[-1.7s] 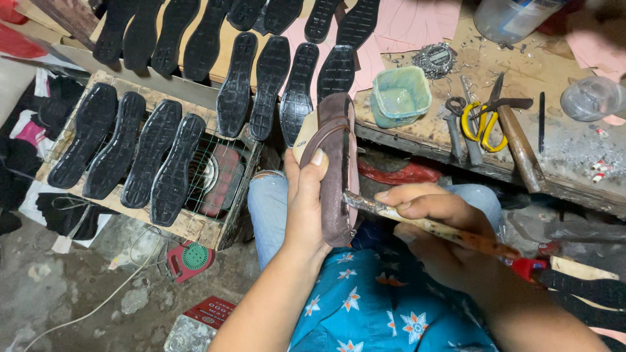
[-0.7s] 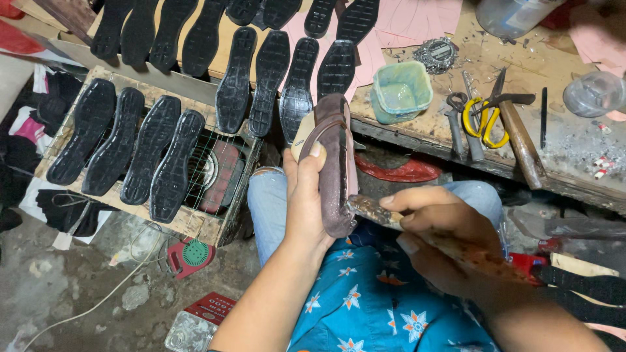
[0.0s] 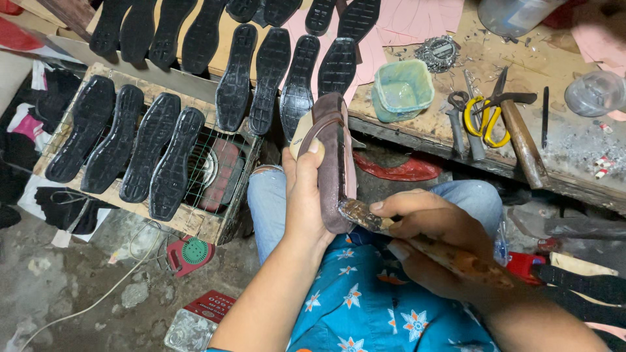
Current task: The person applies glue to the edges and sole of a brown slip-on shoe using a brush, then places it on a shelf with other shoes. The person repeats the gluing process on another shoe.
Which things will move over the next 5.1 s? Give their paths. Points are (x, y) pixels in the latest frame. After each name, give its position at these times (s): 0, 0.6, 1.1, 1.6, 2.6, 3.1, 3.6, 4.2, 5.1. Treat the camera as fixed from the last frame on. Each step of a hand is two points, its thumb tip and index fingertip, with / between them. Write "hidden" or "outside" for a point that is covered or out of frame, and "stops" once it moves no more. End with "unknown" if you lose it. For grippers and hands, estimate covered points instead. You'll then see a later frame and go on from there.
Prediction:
brown slip-on shoe: (330, 162) (329, 166) (344, 161) (345, 161) (347, 185) (321, 164) (306, 176) (325, 184) (322, 184)
orange-tipped glue brush: (424, 242) (431, 255) (442, 240) (441, 240) (486, 123) (445, 132) (433, 150) (398, 170) (439, 62)
left hand: (313, 143)/(310, 129) (312, 149)/(317, 135) (325, 159)/(313, 124) (327, 161)/(308, 127) (279, 177)/(344, 180) (313, 196)/(310, 156) (333, 202)/(294, 141) (354, 199)/(351, 163) (345, 210)/(315, 154)
right hand: (394, 249)/(399, 231) (397, 256)/(401, 240) (408, 243)/(414, 225) (407, 246)/(415, 224) (415, 206)/(481, 114) (400, 205)/(453, 113) (422, 157)/(420, 145) (398, 171)/(393, 156) (424, 72)/(428, 63)

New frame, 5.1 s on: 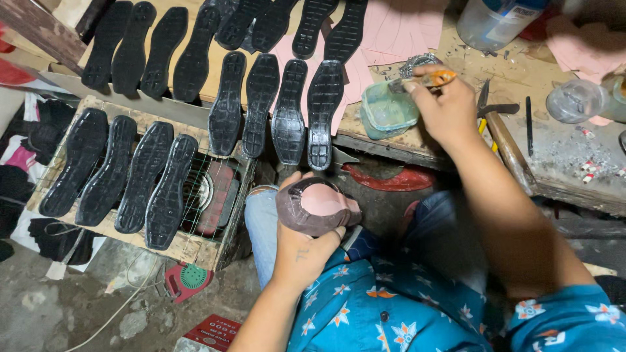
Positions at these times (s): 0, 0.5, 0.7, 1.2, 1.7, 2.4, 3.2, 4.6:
brown slip-on shoe: (317, 206) (328, 203) (338, 203) (344, 204) (345, 209) (346, 211) (347, 208) (348, 205)
orange-tipped glue brush: (424, 80) (452, 107) (437, 138) (452, 225) (449, 221) (448, 227) (449, 222) (445, 240)
left hand: (341, 231)/(308, 177) (352, 232)/(321, 170) (362, 232)/(332, 165) (367, 223)/(339, 166) (358, 229)/(343, 171) (356, 230)/(343, 174) (361, 238)/(346, 172) (368, 233)/(348, 175)
right hand: (410, 90)/(413, 81) (444, 100)/(432, 108) (438, 136)/(429, 135) (420, 226)/(431, 208) (418, 224)/(429, 207) (415, 228)/(427, 213) (415, 224)/(426, 208) (406, 244)/(416, 224)

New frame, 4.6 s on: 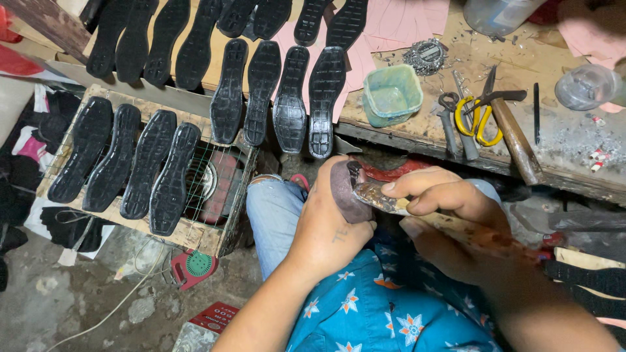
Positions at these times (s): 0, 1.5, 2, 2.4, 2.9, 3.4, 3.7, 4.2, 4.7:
orange-tipped glue brush: (448, 224) (434, 226) (454, 199) (479, 207) (460, 198) (454, 216) (453, 218) stops
left hand: (370, 220)/(350, 161) (378, 226)/(367, 188) (375, 230)/(366, 175) (372, 235)/(359, 164) (360, 230)/(353, 164) (359, 228)/(346, 163) stops
right hand: (408, 229)/(418, 208) (402, 232)/(410, 212) (422, 203)/(434, 187) (435, 213)/(448, 198) (424, 200)/(437, 183) (418, 218)/(431, 202) (413, 220)/(429, 202) (417, 218)/(432, 200) (413, 219)/(424, 203)

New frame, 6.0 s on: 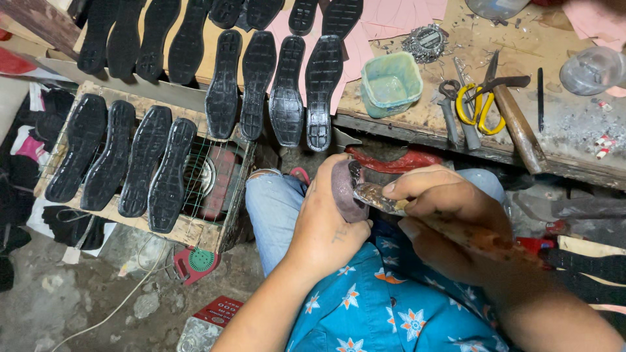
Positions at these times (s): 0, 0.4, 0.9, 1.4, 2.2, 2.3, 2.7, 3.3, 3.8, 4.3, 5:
brown slip-on shoe: (349, 191) (348, 190) (352, 191) (362, 175) (350, 175) (349, 177) (344, 175) (346, 179) (348, 183) (346, 182) (342, 180)
orange-tipped glue brush: (445, 227) (442, 232) (444, 209) (477, 149) (444, 149) (443, 149) (441, 169) (486, 117) (489, 111) (493, 103) (512, 87)
left hand: (365, 222)/(344, 155) (366, 219)/(348, 157) (373, 224)/(368, 189) (370, 193)/(333, 91) (360, 171)/(328, 83) (359, 168)/(328, 83) (345, 161)/(322, 87) (357, 171)/(328, 87) (361, 180)/(334, 88) (359, 182)/(335, 90) (357, 191)/(334, 95)
right hand: (405, 228)/(417, 212) (400, 231)/(410, 217) (411, 214)/(420, 194) (429, 154)/(440, 131) (398, 137)/(408, 115) (396, 140)/(404, 119) (394, 163)/(397, 144) (419, 128)/(437, 114) (425, 122)/(443, 110) (428, 112)/(447, 100) (435, 106)/(450, 94)

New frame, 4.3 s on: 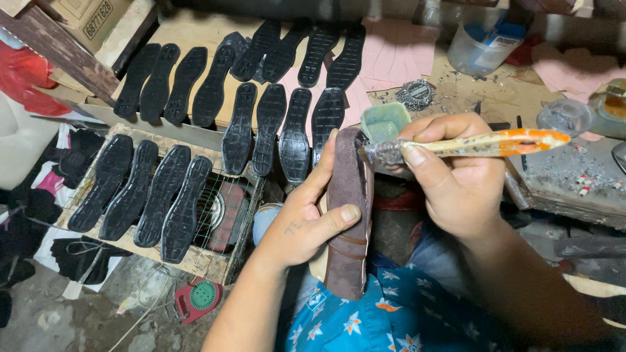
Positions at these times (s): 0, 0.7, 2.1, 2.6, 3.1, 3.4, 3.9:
orange-tipped glue brush: (465, 148) (478, 135) (426, 184) (424, 191) (420, 199) (417, 204) (413, 210)
left hand: (358, 213)/(336, 136) (357, 220)/(335, 139) (346, 196)/(332, 134) (342, 193)/(329, 133) (336, 188)/(325, 133) (332, 185)/(321, 131) (328, 180)/(318, 130)
right hand: (414, 154)/(429, 144) (419, 149)/(431, 140) (384, 181)/(395, 164) (382, 188)/(393, 171) (379, 197)/(389, 179) (378, 202)/(385, 185) (377, 210)/(381, 194)

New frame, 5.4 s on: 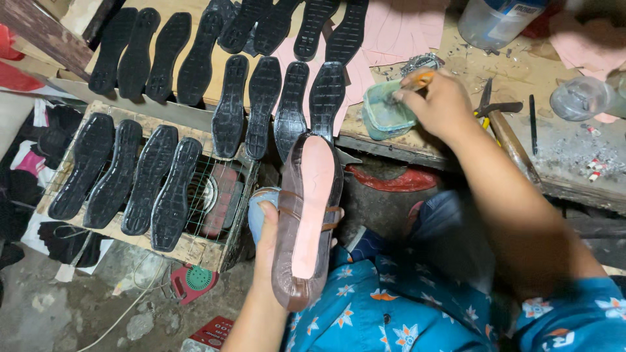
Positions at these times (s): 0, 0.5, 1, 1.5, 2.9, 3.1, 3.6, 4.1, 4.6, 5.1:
brown slip-on shoe: (308, 221) (328, 230) (340, 229) (345, 227) (338, 221) (338, 219) (336, 217) (334, 211) stops
orange-tipped glue brush: (412, 85) (449, 119) (441, 172) (454, 149) (433, 187) (432, 190) (430, 198) (430, 204) (442, 214) (438, 214)
left hand: (265, 206)/(311, 193) (297, 225)/(317, 180) (323, 230)/(328, 178) (333, 234)/(330, 177) (322, 216)/(325, 170) (320, 214)/(325, 168) (317, 210)/(323, 164) (313, 204)/(319, 160) (310, 206)/(313, 160) (314, 210)/(316, 161)
right hand: (398, 95)/(406, 85) (443, 110)/(436, 111) (414, 171)/(422, 155) (424, 159)/(431, 141) (403, 192)/(409, 177) (403, 196)/(407, 179) (402, 203)/(406, 186) (400, 209)/(405, 191) (411, 223)/(415, 204) (408, 222)/(411, 203)

